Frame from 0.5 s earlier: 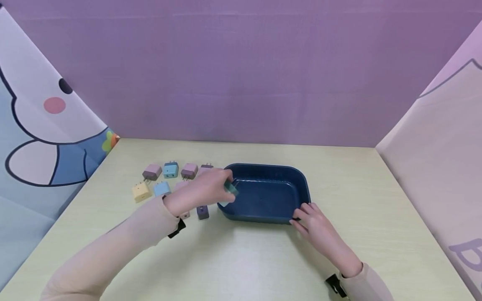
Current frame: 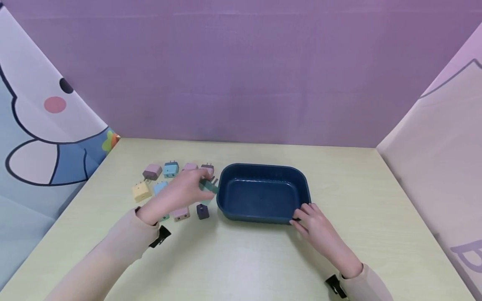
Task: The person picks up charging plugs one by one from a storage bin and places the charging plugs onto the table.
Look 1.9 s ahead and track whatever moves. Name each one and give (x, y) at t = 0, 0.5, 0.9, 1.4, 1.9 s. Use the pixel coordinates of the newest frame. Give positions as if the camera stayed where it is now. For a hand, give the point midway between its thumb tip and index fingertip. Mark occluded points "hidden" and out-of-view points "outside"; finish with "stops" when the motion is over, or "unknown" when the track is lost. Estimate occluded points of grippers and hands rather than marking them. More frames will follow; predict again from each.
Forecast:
teal charging plug: (209, 190) (181, 190) (164, 191) (150, 195) hidden
left hand: (210, 189) (180, 186) (165, 186) (151, 191) unknown

